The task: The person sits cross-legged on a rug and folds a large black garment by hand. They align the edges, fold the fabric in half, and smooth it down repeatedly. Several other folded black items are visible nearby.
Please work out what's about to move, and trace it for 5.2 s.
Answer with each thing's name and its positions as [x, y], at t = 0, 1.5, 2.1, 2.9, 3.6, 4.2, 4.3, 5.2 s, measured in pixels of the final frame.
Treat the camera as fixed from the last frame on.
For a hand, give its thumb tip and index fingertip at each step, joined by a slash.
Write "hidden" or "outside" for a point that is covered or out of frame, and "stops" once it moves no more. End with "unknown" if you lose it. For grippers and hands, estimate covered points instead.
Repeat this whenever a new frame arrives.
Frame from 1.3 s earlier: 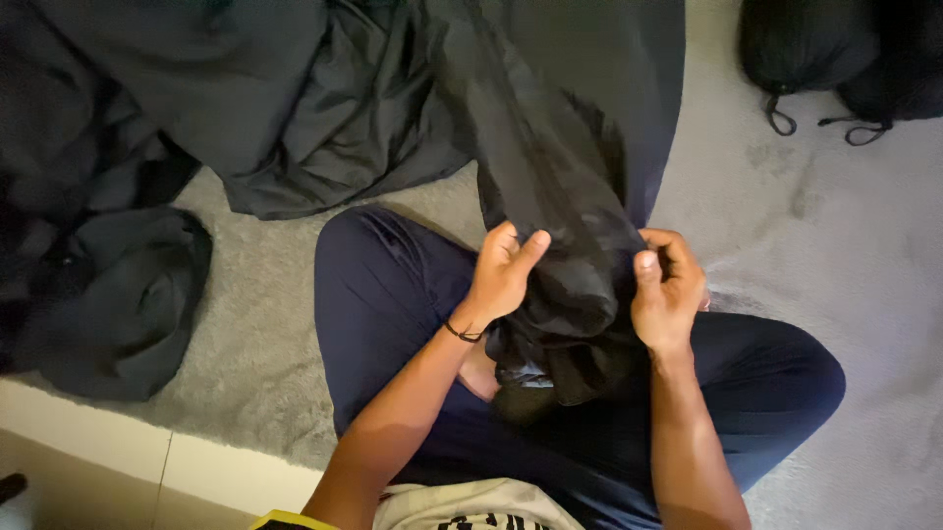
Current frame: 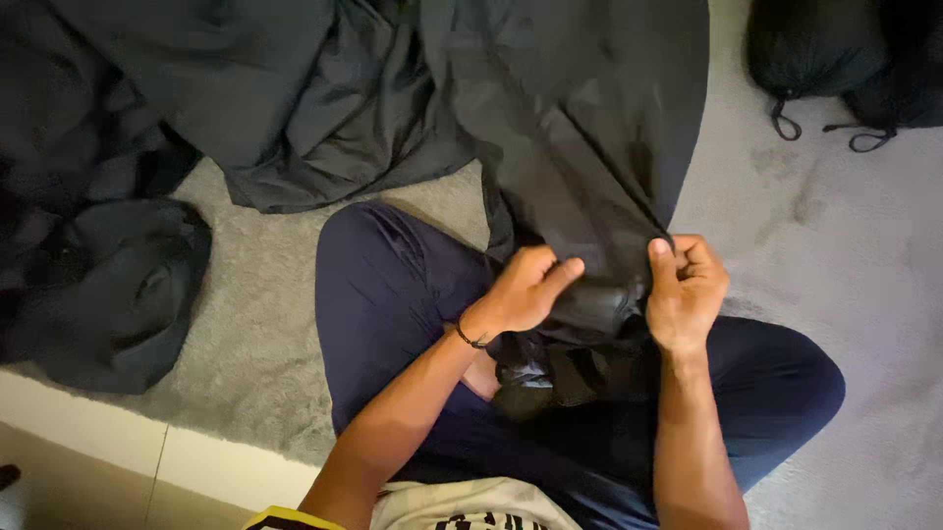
large black zippered garment: [578, 191] [584, 192] [586, 193] [584, 195] [579, 194] [574, 190] [571, 188] [554, 151]
left hand: [569, 264]/[570, 282] [574, 275]/[582, 267] [565, 245]/[564, 233] [548, 234]/[552, 217] [562, 253]/[567, 253] [549, 235]/[541, 198] [548, 235]/[545, 207] [528, 234]/[534, 223]
right hand: [666, 241]/[660, 252] [654, 251]/[655, 259] [670, 245]/[679, 259] [670, 238]/[676, 226] [643, 245]/[642, 253] [644, 238]/[641, 240] [657, 232]/[626, 241] [633, 198]/[629, 195]

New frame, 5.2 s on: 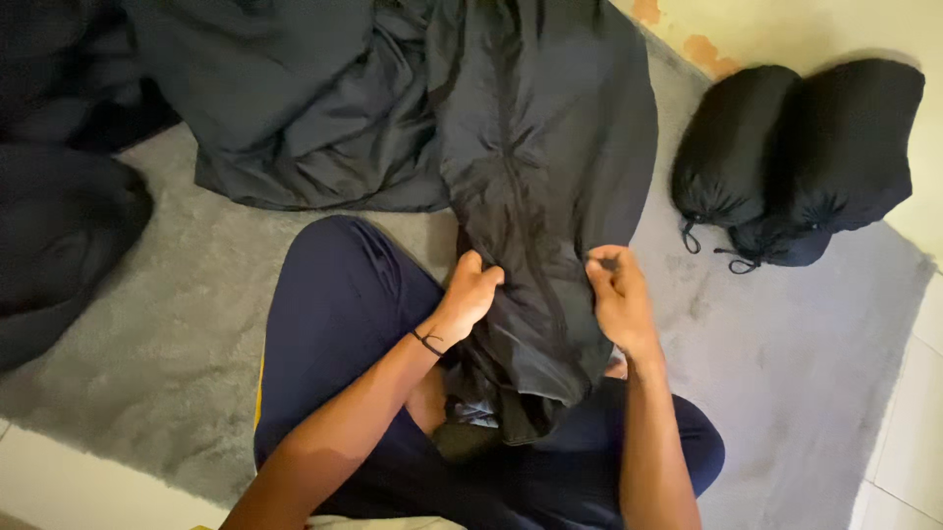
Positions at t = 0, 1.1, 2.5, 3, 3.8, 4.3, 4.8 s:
large black zippered garment: [536, 213] [551, 228] [552, 232] stops
left hand: [496, 279]/[501, 271] [502, 270]/[497, 251] [521, 303]/[534, 293] [528, 259]/[520, 264] [494, 259]/[493, 244] [500, 254]/[500, 247] [521, 257]/[514, 250]
right hand: [597, 266]/[592, 263] [624, 274]/[617, 267] [582, 279]/[580, 291] [600, 274]/[614, 292] [586, 278]/[584, 283] [576, 295]/[590, 289] [589, 271]/[580, 281]

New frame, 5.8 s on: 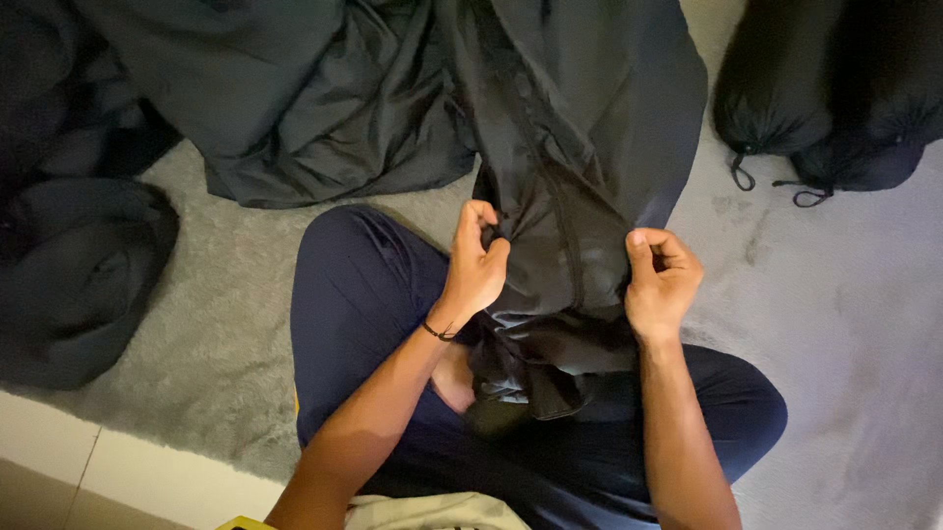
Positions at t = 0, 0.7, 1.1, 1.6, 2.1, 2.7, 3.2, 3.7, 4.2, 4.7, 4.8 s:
left hand: [495, 244]/[489, 225] [520, 231]/[512, 219] [525, 246]/[525, 226] [522, 225]/[521, 214] [533, 242]/[519, 211] [512, 231]/[508, 219] [515, 258]/[531, 225] [532, 230]/[535, 221] [533, 227]/[519, 202] [507, 243]/[491, 246] [506, 251]/[492, 247]
right hand: [636, 233]/[630, 238] [581, 239]/[582, 227] [614, 212]/[608, 222] [657, 223]/[654, 229] [654, 225]/[646, 229] [619, 253]/[621, 277] [603, 216]/[615, 201] [670, 213]/[654, 234] [645, 244]/[637, 285] [627, 237]/[626, 251] [619, 232]/[618, 226]

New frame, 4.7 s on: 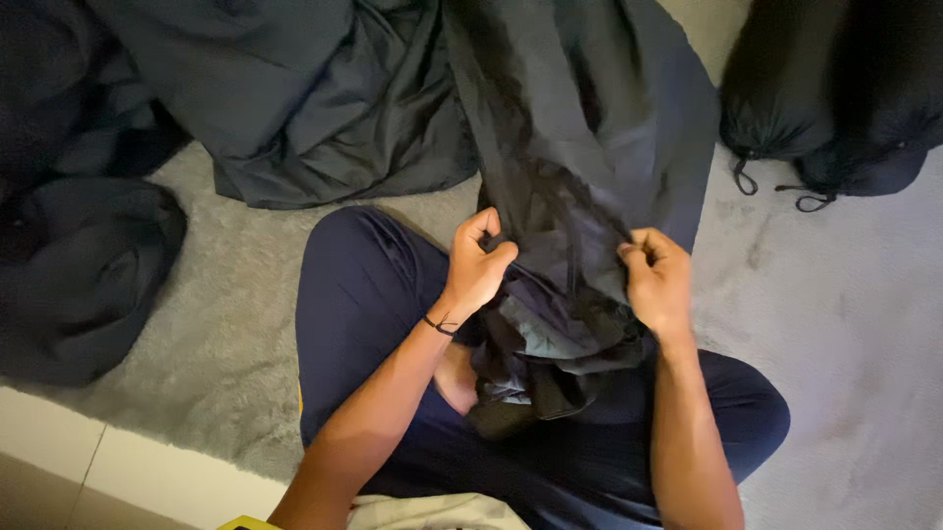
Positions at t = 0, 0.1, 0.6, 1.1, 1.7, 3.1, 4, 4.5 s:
large black zippered garment: [578, 203] [578, 203] [587, 206] [582, 204] [580, 206] [579, 206] [579, 209] [599, 219]
left hand: [511, 244]/[495, 247] [510, 252]/[497, 248] [533, 276]/[535, 270] [539, 235]/[518, 257] [528, 213]/[501, 212] [532, 223]/[509, 176] [566, 139]/[524, 100] [576, 186]/[588, 147]
right hand: [631, 239]/[630, 254] [622, 235]/[622, 228] [637, 212]/[635, 221] [610, 232]/[613, 243] [624, 238]/[628, 280] [656, 228]/[641, 261] [607, 269]/[592, 298] [696, 267]/[682, 258]

